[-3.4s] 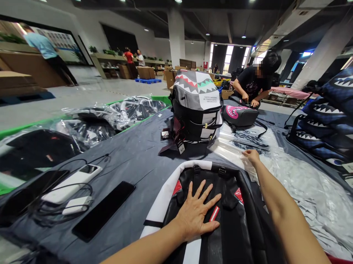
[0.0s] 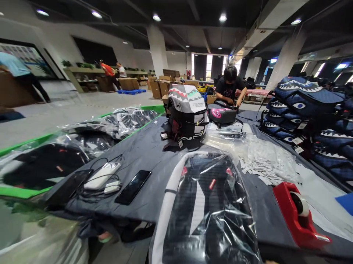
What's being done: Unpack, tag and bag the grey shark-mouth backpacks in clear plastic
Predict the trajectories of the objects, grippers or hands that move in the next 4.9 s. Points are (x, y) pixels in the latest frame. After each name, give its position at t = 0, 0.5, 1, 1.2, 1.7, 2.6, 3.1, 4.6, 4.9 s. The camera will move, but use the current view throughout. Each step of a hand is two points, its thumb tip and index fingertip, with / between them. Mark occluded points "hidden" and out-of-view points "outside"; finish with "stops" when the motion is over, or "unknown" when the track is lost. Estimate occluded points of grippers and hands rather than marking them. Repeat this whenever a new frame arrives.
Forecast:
red hang tag: hidden hidden (235, 240) (235, 240) outside (249, 247) outside hidden (240, 206)

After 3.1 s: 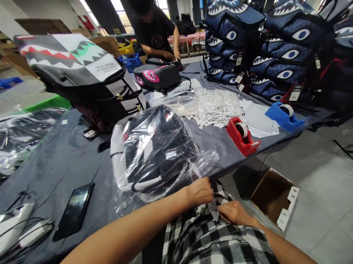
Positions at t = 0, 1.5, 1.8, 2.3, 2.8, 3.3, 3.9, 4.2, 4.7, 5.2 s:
clear plastic bag: (159, 161) (163, 156) (169, 161) (167, 166) (167, 171) (173, 163) (172, 166) (168, 166) (171, 162) (167, 164)
red hang tag: (213, 207) hidden (187, 159) stops
left hand: (211, 195)/(204, 202) (212, 140)/(208, 130) (166, 211)/(165, 207) (122, 251)/outside unknown
right hand: (222, 210)/(221, 216) (218, 161)/(217, 158) (225, 166)/(230, 167) (231, 175)/(237, 176) (240, 178)/(246, 183) (216, 165)/(224, 169) (232, 173)/(230, 168) (230, 168)/(228, 168) (221, 155)/(224, 155) unknown

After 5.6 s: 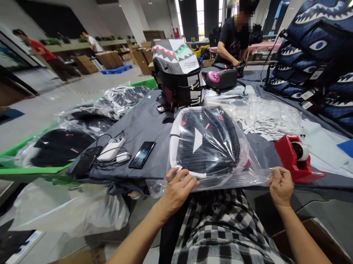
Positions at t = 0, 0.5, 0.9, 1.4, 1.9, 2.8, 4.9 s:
clear plastic bag: (207, 151) (208, 148) (207, 147) (209, 148) (209, 148) (206, 146) (214, 144)
left hand: (197, 179)/(194, 182) (200, 165)/(194, 172) (200, 165)/(195, 172) (200, 164)/(194, 169) (200, 163)/(193, 170) (200, 164)/(196, 170) (182, 161)/(179, 169)
right hand: (275, 169)/(272, 170) (262, 154)/(262, 159) (322, 169)/(326, 174) (317, 166)/(320, 172) (274, 175)/(281, 187) (215, 171)/(224, 162) (287, 179)/(296, 190)

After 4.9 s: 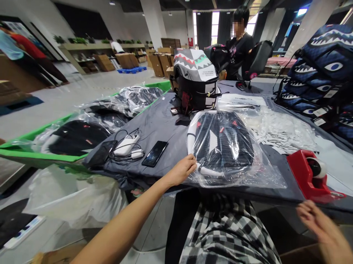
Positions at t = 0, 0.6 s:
right hand: (303, 196)/(312, 209) (201, 169)/(203, 161)

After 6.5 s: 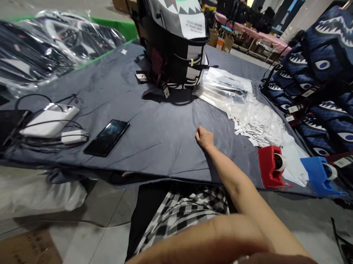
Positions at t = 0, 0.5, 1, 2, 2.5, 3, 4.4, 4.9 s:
grey and black shark-mouth backpack: (176, 18) (176, 18) (176, 18) outside (183, 69) (196, 149) hidden hidden
right hand: (198, 133)/(197, 132) (198, 132)/(198, 131) (197, 134)/(196, 134) (191, 53)/(192, 52) unknown

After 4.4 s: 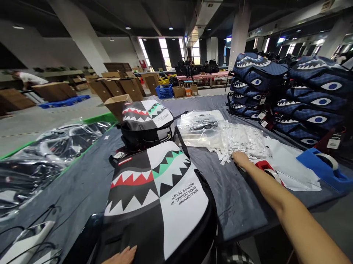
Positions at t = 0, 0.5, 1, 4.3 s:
small white packet: hidden (225, 159) outside hidden
right hand: (230, 158)/(232, 156) (223, 153)/(226, 152) outside/(184, 255) (300, 158)/(302, 155)

